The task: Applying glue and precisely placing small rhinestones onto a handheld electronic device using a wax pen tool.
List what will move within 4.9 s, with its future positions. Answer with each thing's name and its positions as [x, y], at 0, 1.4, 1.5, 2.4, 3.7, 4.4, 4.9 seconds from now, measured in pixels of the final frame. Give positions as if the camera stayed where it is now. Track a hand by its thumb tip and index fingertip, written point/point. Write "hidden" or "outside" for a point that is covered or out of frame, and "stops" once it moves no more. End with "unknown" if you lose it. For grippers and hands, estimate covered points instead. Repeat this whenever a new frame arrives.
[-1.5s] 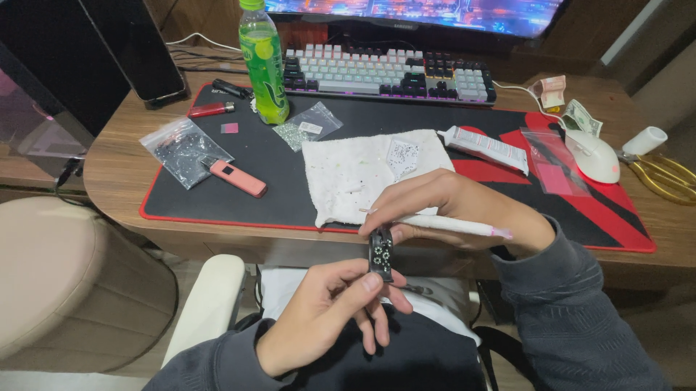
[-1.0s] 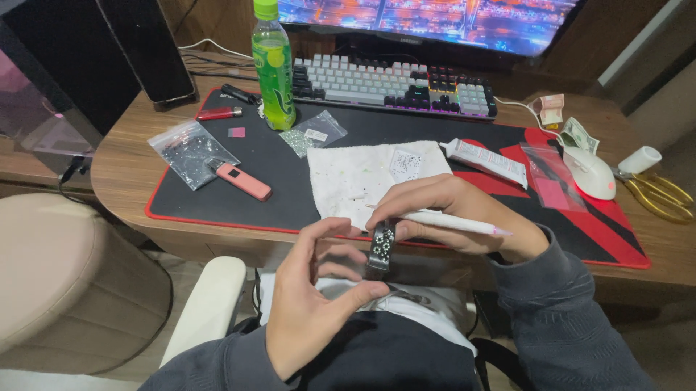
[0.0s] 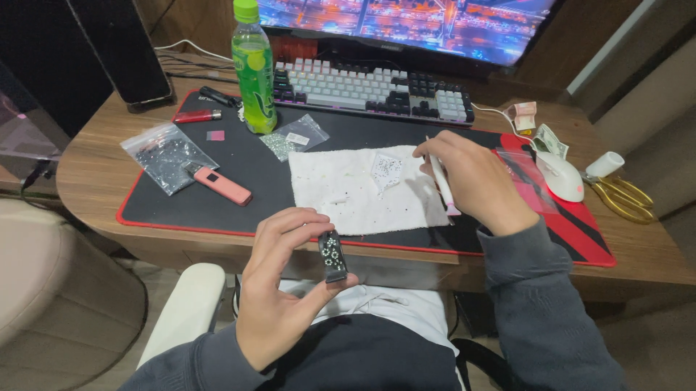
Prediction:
black rhinestone-decorated device: [332, 255] [321, 239] [305, 226] [310, 242] [357, 253] [368, 224] [360, 239]
white wax pen with pink end: [440, 179] [417, 192] stops
white glue tube: hidden [457, 145] [457, 134] [456, 208] [534, 218] [607, 166] [561, 202]
left hand: [357, 274]/[331, 231] [341, 258]/[323, 219] [326, 246]/[308, 211] [328, 258]/[303, 217] [371, 272]/[357, 228] [378, 245]/[370, 192] [376, 267]/[362, 205]
right hand: [430, 170]/[415, 161] [449, 155]/[449, 124] [449, 143]/[447, 110] [477, 241]/[450, 167] [520, 234]/[532, 205] [642, 122]/[638, 40] [544, 220]/[483, 171]

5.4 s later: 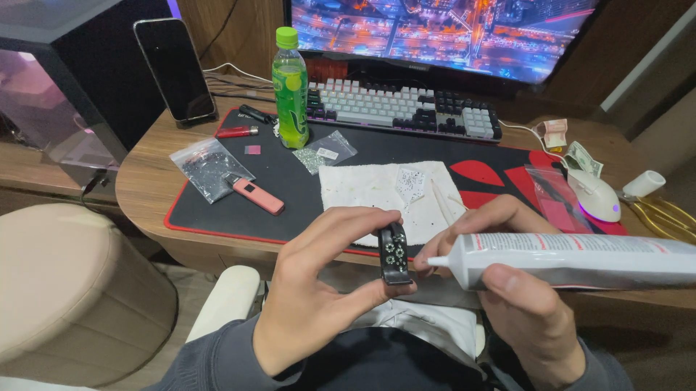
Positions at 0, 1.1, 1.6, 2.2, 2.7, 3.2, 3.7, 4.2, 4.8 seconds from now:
white glue tube: [576, 262] [562, 272] [561, 272] [560, 272] [558, 272] [556, 276] stops
left hand: [407, 280]/[395, 219] [407, 287]/[398, 222] [399, 280]/[399, 221] [400, 280]/[399, 221] [402, 279]/[398, 221] [393, 277]/[398, 221] [397, 277]/[398, 221] [393, 278]/[399, 222] [391, 278]/[397, 221]
right hand: [490, 274]/[461, 232] [482, 289]/[459, 253] [479, 287]/[459, 253] [477, 287]/[458, 254] [470, 283]/[454, 253] [467, 284]/[455, 254] [466, 282]/[454, 254] stops

